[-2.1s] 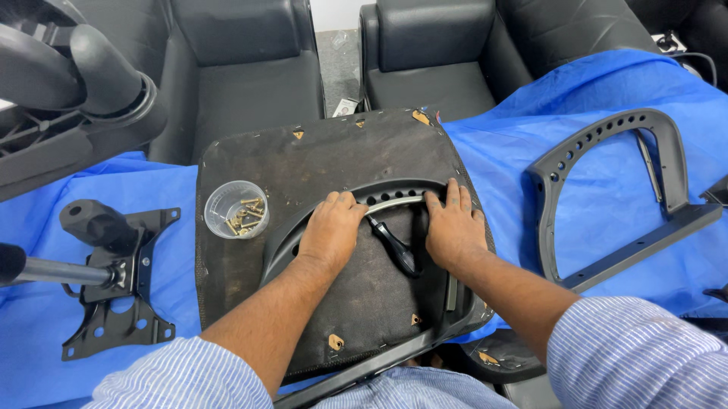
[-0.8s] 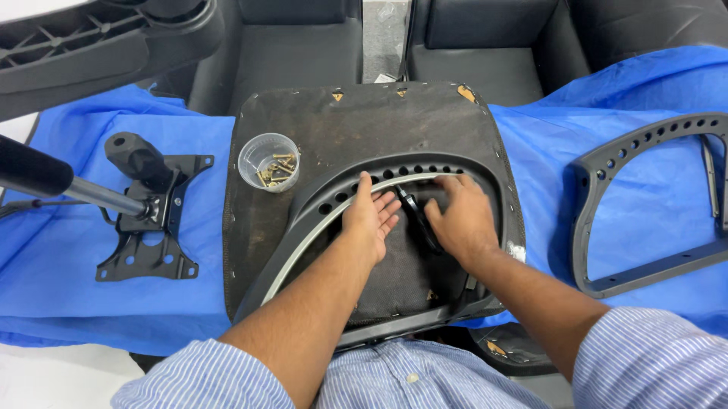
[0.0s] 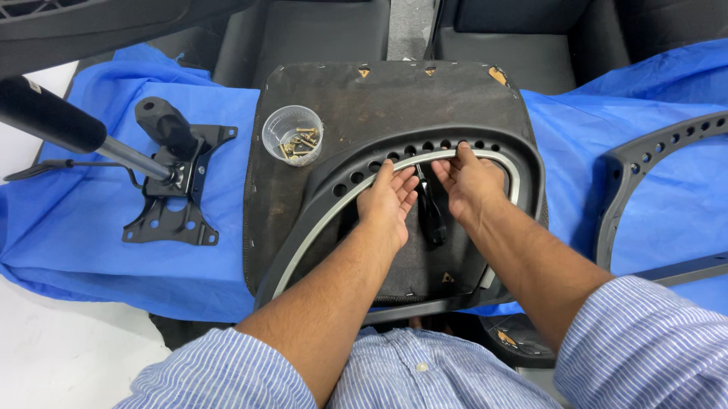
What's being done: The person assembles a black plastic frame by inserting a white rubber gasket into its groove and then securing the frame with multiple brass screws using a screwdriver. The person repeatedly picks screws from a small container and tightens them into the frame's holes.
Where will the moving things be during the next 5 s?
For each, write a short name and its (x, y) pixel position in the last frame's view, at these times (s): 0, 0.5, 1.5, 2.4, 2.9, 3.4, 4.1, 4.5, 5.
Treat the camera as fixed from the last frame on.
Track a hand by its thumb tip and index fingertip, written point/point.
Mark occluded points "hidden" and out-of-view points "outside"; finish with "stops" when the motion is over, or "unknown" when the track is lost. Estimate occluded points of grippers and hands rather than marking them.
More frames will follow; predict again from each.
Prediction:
black plastic armrest frame with white trim: (370, 161) (370, 157) (368, 157) (382, 142) (386, 139) (400, 142) (411, 141) (427, 148) (436, 143)
left hand: (390, 160)/(403, 167) (404, 157)/(411, 160) (378, 168)/(399, 162) (377, 165)/(401, 160) (382, 157)/(394, 155) (398, 155)/(415, 163) (375, 158)/(385, 163) (390, 162)/(397, 168) (353, 145)/(368, 150)
right hand: (465, 144)/(455, 151) (455, 141)/(453, 150) (497, 142)/(464, 146) (460, 133)/(438, 144) (456, 134)/(444, 141) (436, 151)/(427, 164) (445, 149)/(428, 161) (439, 163)/(434, 165) (435, 157)/(425, 163)

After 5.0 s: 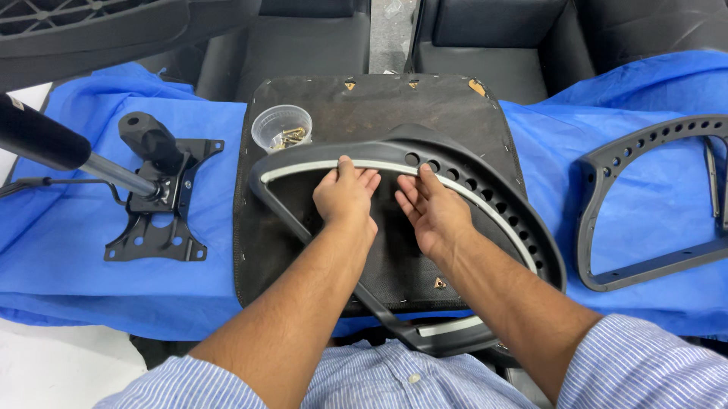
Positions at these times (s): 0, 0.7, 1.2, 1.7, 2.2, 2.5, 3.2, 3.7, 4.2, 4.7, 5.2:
black plastic armrest frame with white trim: (423, 153) (454, 175) (452, 184) (447, 183) (447, 180) (449, 176) (447, 129) (445, 134) (439, 126) (422, 111) (536, 134)
left hand: (342, 157)/(356, 162) (370, 151)/(382, 156) (349, 158)/(366, 164) (318, 168)/(340, 171) (299, 169)/(317, 168) (291, 168)/(316, 170) (299, 184)/(326, 197) (352, 195)/(345, 132) (366, 213)/(328, 158) (383, 182)/(318, 149) (397, 163)/(401, 165)
right hand: (423, 167)/(413, 173) (426, 166)/(414, 175) (425, 179)/(411, 185) (411, 180)/(400, 186) (409, 176)/(397, 185) (407, 177)/(398, 186) (383, 159)/(381, 176) (384, 177)/(385, 193) (377, 199)/(390, 214) (444, 108)/(380, 113) (515, 122)/(503, 149)

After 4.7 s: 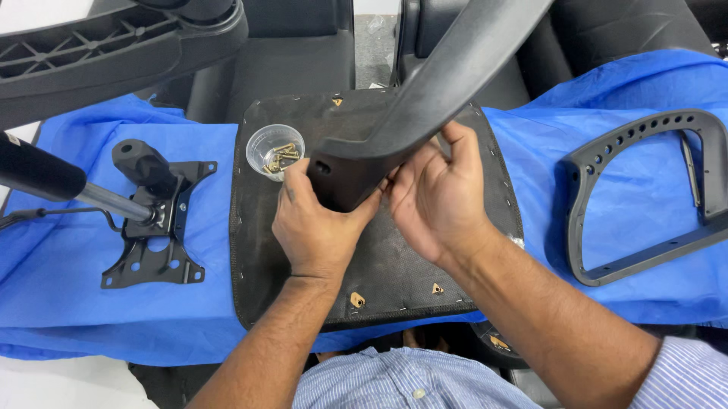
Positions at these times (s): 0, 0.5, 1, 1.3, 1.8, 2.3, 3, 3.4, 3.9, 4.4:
black plastic armrest frame with white trim: (415, 119) (525, 138) (522, 158) (507, 192) (479, 220) (455, 238) (446, 250) (456, 253) (441, 238) (407, 235)
black-handled screwdriver: (420, 193) (420, 193) (420, 193) (420, 193) (420, 193) (420, 193) (420, 193) (420, 193) (420, 193) (400, 183)
left hand: (379, 190)/(314, 160) (393, 170)/(396, 173) (447, 223)/(421, 255) (432, 246)/(404, 269) (426, 254)/(403, 270) (456, 223)/(433, 248) (460, 229)/(429, 249) (463, 244)/(429, 259) (468, 247)/(437, 240) (426, 255)/(402, 256)
right hand: (437, 116)/(375, 123) (505, 127)/(495, 153) (506, 150)/(488, 166) (603, 111)/(507, 130) (503, 162)/(495, 168) (476, 164)/(467, 177) (481, 168)/(474, 180) (496, 161)/(492, 174) (494, 166)/(461, 184) (424, 206)/(430, 192)

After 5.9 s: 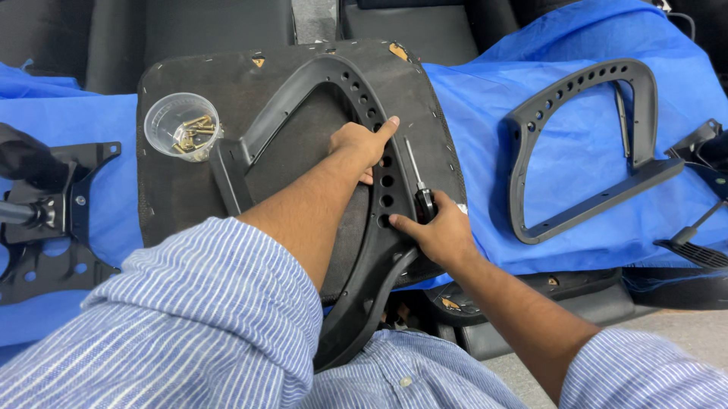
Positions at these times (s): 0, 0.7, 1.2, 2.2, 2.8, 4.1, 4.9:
black plastic armrest frame with white trim: (387, 199) (391, 197) (393, 191) (407, 185) (402, 162) (308, 129) (316, 129)
black-handled screwdriver: (422, 195) (426, 196) (435, 193) (448, 176) (444, 137) (336, 83) (324, 185)
clear plastic cup of brass screws: (183, 126) (183, 126) (183, 126) (183, 126) (183, 126) (183, 126) (166, 130)
left hand: (399, 120)/(376, 159) (337, 216)/(319, 209) (337, 277)/(303, 272) (360, 325)/(337, 288) (419, 322)/(378, 306) (280, 254)/(268, 254) (147, 136)/(114, 143)
right hand: (393, 219)/(427, 201) (400, 221)/(431, 200) (406, 212)/(439, 201) (425, 190)/(452, 190) (426, 162)/(455, 155) (367, 111)/(366, 76) (327, 202)/(349, 194)

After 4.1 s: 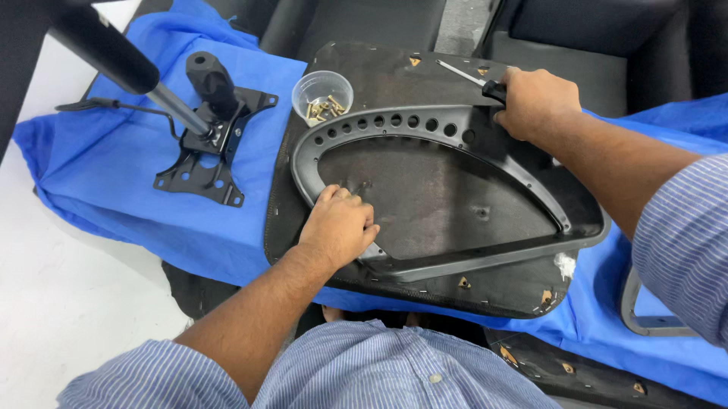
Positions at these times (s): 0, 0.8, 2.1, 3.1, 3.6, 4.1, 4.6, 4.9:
black plastic armrest frame with white trim: (438, 125) (446, 127) (446, 127) (446, 127) (446, 127) (446, 127) (455, 128) (468, 128)
black-handled screwdriver: (489, 87) (449, 179) (527, 155) (531, 159) (525, 150) (413, 170) (380, 171) (366, 165)
clear plastic cup of brass screws: (322, 99) (322, 96) (460, 183) (467, 188) stops
small screw: hidden hidden hidden hidden (453, 143) (377, 175) hidden hidden
left hand: (378, 229)/(366, 226) (305, 96)/(279, 95) (444, 174)/(428, 176) (439, 187)/(439, 183) (462, 171)/(452, 170) (374, 176)/(372, 174) (300, 162)/(281, 149) (312, 162)/(324, 166)
right hand: (499, 122)/(508, 90) (437, 195)/(457, 195) (497, 168)/(500, 169) (503, 169)/(503, 167) (494, 153)/(496, 158) (386, 172)/(382, 180) (353, 177)/(356, 181) (340, 172)/(343, 175)

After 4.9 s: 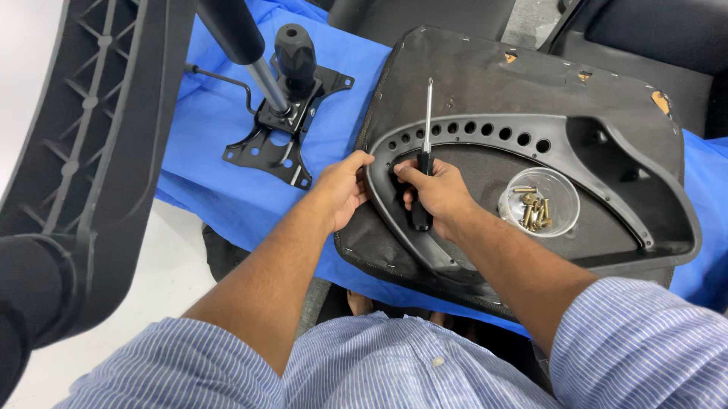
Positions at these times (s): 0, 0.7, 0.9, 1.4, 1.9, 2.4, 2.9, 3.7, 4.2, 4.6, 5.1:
black plastic armrest frame with white trim: (529, 139) (533, 139) (533, 138) (520, 139) (512, 143) (502, 148) (503, 147) (504, 150) stops
black-handled screwdriver: (425, 165) (418, 160) (422, 163) (436, 172) (447, 196) (433, 204) (428, 203) (427, 196) (419, 180) (423, 172) (415, 165)
small screw: hidden hidden (390, 169) (383, 176) (376, 185) stops
left hand: (368, 155)/(377, 161) (370, 160)/(382, 166) (383, 175)/(375, 164) (383, 174)/(353, 167) (370, 184)/(354, 170) (367, 186)/(363, 177) (367, 186)/(363, 179) (367, 190)/(355, 180) (367, 191)/(355, 182) (368, 192)/(354, 184) (368, 195)/(354, 188)
right hand: (398, 169)/(400, 172) (391, 170)/(400, 178) (397, 166)/(398, 174) (425, 196)/(428, 182) (451, 221)/(459, 195) (446, 225)/(444, 201) (439, 221)/(438, 199) (437, 219)/(438, 173) (413, 171)/(429, 164) (418, 176)/(430, 143) (404, 174)/(418, 142)

